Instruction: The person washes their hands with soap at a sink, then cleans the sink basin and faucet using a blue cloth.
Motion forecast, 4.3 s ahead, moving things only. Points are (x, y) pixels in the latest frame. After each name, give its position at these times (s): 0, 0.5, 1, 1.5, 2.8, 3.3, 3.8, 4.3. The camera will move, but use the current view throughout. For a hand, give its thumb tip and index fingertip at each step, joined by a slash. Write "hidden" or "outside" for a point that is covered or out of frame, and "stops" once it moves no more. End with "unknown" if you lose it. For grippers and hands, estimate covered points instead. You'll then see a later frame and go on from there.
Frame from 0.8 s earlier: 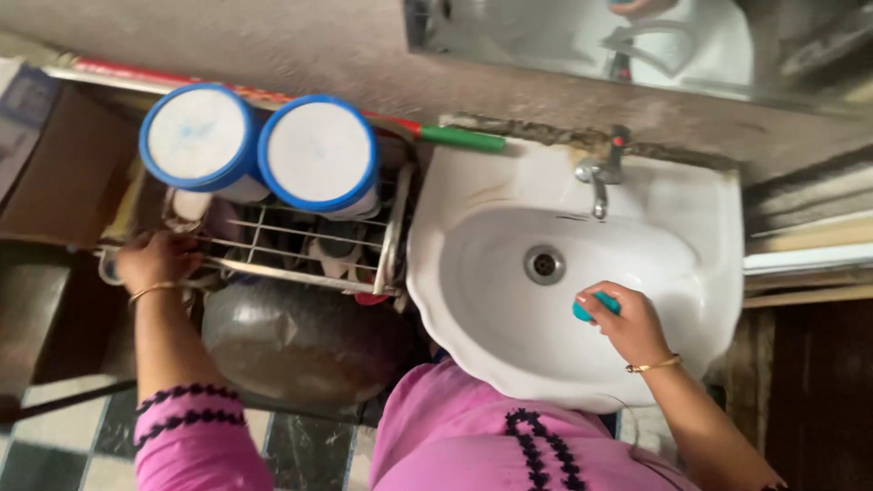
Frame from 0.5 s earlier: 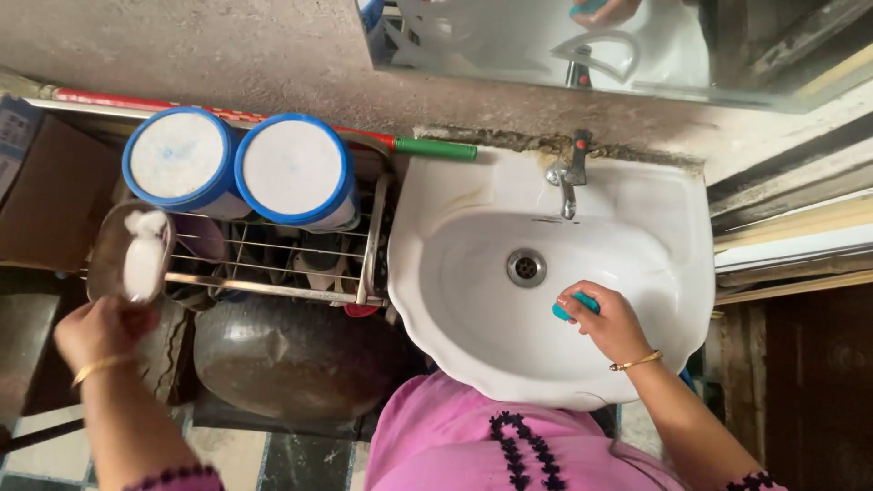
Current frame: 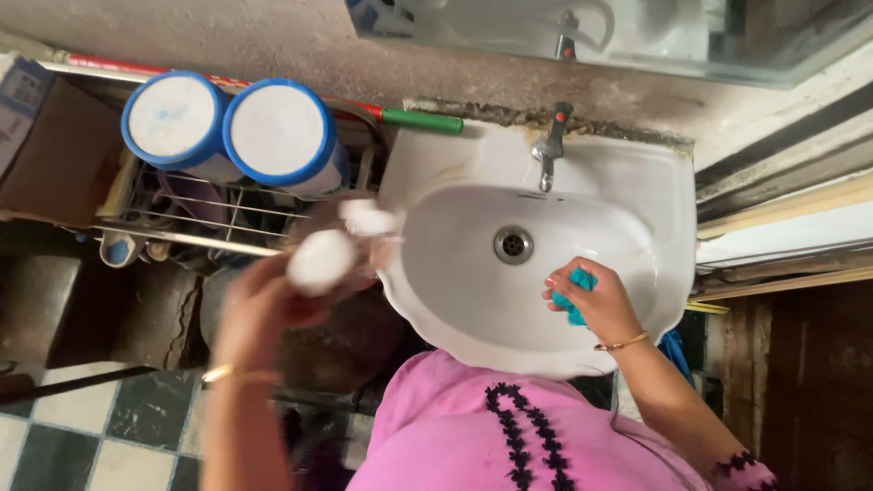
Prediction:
teal cloth: (574, 293) (565, 275) (549, 133) (620, 195) (501, 253) (509, 265) (546, 239) (502, 260)
translucent brown soap dish: (341, 245) (505, 257) (485, 249) (506, 264) (551, 263) (512, 250) (512, 264) (538, 245)
white oval soap bar: (322, 261) (538, 258) stops
small white soap piece: (366, 217) (443, 247) (510, 273) stops
left hand: (294, 281)/(304, 258) (466, 267)/(466, 254) (457, 255)/(448, 250) (490, 255)/(480, 250) (481, 242)/(495, 244) (475, 230)/(486, 222) (491, 237)/(496, 251) (487, 246)/(502, 245)
right hand: (553, 278)/(555, 284) (552, 274)/(554, 242) (540, 145)/(553, 117) (593, 186)/(617, 175) (517, 273)/(512, 259) (516, 280)/(512, 255) (532, 254)/(545, 238) (512, 249)/(518, 213)

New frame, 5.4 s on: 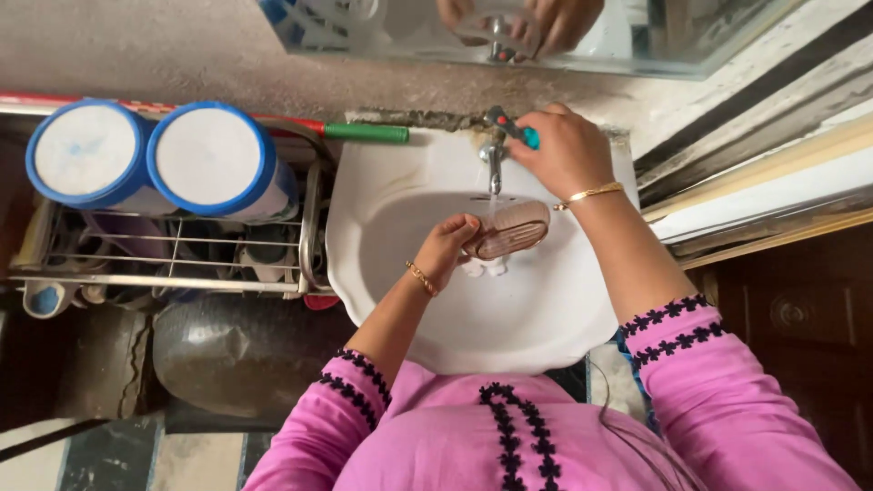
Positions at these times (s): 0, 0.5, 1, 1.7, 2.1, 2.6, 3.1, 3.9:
teal cloth: (528, 136) (538, 279) (537, 270) (525, 269) (533, 244) (576, 279) (607, 204) (406, 296)
translucent brown soap dish: (507, 230) (487, 263) (495, 264) (479, 261) (489, 259) (520, 268) (573, 160) (573, 160)
white oval soap bar: (495, 266) (495, 266) (495, 266) (495, 266) (495, 266) (495, 266) (495, 266) (479, 242)
left hand: (473, 223)/(478, 231) (478, 282)/(473, 280) (465, 283)/(455, 270) (446, 274)/(449, 266) (462, 278)/(469, 264) (482, 275)/(487, 250) (471, 270)/(467, 258) (415, 292)/(414, 280)
right hand: (506, 144)/(520, 129) (517, 250)/(515, 250) (520, 246)/(521, 259) (510, 254)/(517, 247) (514, 242)/(516, 230) (562, 260)/(568, 255) (606, 170)/(637, 173) (482, 265)/(475, 256)

